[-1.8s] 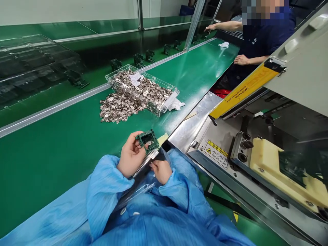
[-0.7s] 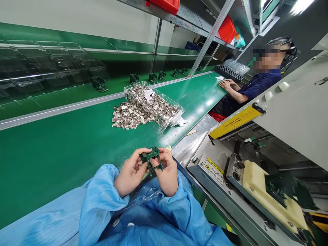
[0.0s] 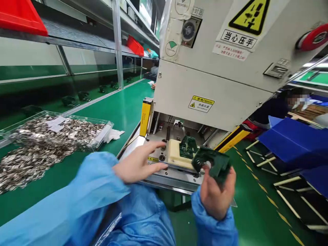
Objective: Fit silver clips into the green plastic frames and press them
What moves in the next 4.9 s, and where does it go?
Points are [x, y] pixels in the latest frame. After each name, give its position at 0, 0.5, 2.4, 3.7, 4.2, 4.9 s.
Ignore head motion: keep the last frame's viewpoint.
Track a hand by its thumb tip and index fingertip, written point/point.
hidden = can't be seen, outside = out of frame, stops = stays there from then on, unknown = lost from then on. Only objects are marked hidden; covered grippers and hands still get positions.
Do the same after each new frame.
green plastic frame: [145, 166] [194, 145] [176, 148] stops
green plastic frame: [188, 147] [158, 154] outside outside stops
left hand: [164, 164]/[165, 144] [161, 165]/[159, 141] outside unknown

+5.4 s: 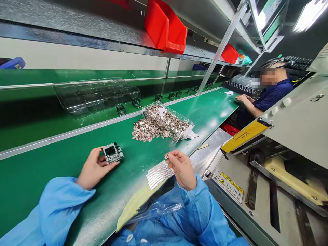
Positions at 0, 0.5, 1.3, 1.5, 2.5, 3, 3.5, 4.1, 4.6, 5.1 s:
green plastic frame: [112, 153] [157, 161] [161, 171] [161, 172] [160, 178] [158, 161] [164, 172] [164, 163] [164, 166] [165, 166]
small silver clip: [167, 156] [174, 166] [166, 172] hidden hidden hidden hidden hidden hidden hidden
left hand: [118, 161]/[110, 149] [162, 171]/[156, 155] [161, 176]/[160, 162] [160, 175]/[161, 163] [159, 180]/[159, 168] [164, 168]/[158, 158] [169, 173]/[162, 164] [168, 166]/[162, 157] [166, 169]/[163, 158] [167, 169]/[163, 159]
right hand: [168, 155]/[170, 156] [179, 170]/[174, 167] [165, 173]/[164, 176] [164, 172]/[164, 177] [159, 177]/[166, 181] [175, 180]/[172, 184] [167, 182]/[162, 188] [167, 187]/[164, 190] [166, 179]/[164, 187] [167, 177]/[164, 187]

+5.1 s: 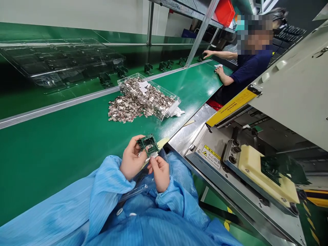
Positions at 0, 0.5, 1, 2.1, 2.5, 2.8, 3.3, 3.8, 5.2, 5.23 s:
green plastic frame: [149, 146] [149, 146] [149, 145] [146, 151] [146, 150] [145, 149] [146, 141] [153, 152] [264, 200] [292, 209]
left hand: [150, 148]/[146, 138] [150, 148]/[146, 138] [150, 148]/[146, 138] [149, 154]/[146, 144] [151, 152]/[147, 142] [152, 152]/[147, 142] [149, 144]/[146, 134] [151, 153]/[150, 143] [261, 193]/[264, 167] [269, 192]/[272, 165]
right hand: [152, 156]/[149, 164] [154, 154]/[150, 163] [155, 157]/[149, 162] [155, 158]/[151, 166] [154, 157]/[150, 165] [153, 158]/[152, 169] [149, 164]/[153, 170] [158, 154]/[157, 153] outside outside

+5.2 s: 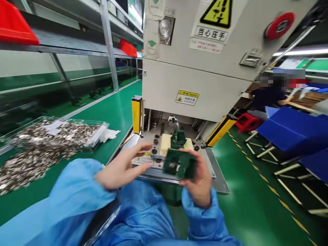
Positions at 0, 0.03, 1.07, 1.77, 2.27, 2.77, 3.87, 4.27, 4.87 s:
green plastic frame: [178, 139] [178, 139] [132, 182] [114, 168] outside outside stops
green plastic frame: [179, 165] [193, 158] [176, 138] stops
green plastic frame: hidden hidden hidden hidden hidden hidden outside outside [15, 235]
small silver clip: hidden hidden hidden hidden hidden hidden [17, 224] [4, 234] hidden
left hand: [152, 165]/[154, 145] [160, 160]/[160, 140] [125, 188]/[131, 167] [79, 191]/[96, 161] outside unknown
right hand: [178, 177]/[186, 151] [188, 170]/[197, 149] [213, 165]/[215, 161] unknown

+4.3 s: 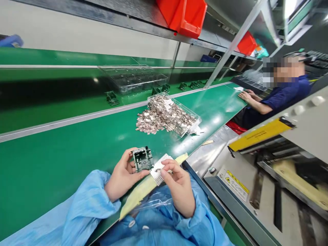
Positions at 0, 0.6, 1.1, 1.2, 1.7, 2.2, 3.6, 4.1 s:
green plastic frame: [142, 159] [156, 173] [155, 175] [154, 176] [159, 183] [164, 162] [169, 167] [173, 169]
left hand: [148, 171]/[139, 152] [160, 181]/[156, 163] [156, 175]/[156, 165] [157, 176]/[156, 166] [163, 182]/[162, 170] [176, 167]/[171, 157] [175, 165]/[171, 156] [175, 168]/[174, 159]
right hand: [162, 170]/[162, 173] [160, 173]/[160, 177] [159, 174]/[163, 175] [159, 175]/[164, 176] [174, 184]/[176, 185] [178, 174]/[173, 178] [185, 174]/[182, 173] [176, 167]/[176, 168]

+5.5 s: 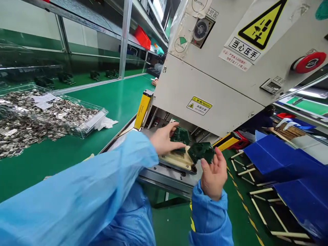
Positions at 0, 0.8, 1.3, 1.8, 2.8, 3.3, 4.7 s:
green plastic frame: [180, 137] [121, 171] [114, 168] hidden outside stops
green plastic frame: [201, 152] [184, 146] hidden hidden hidden hidden hidden
green plastic frame: hidden hidden hidden hidden hidden outside [25, 195]
left hand: [184, 146]/[181, 124] [116, 180]/[126, 158] [103, 180]/[119, 156] unknown
right hand: [202, 158]/[216, 148] [206, 184]/[206, 189] unknown

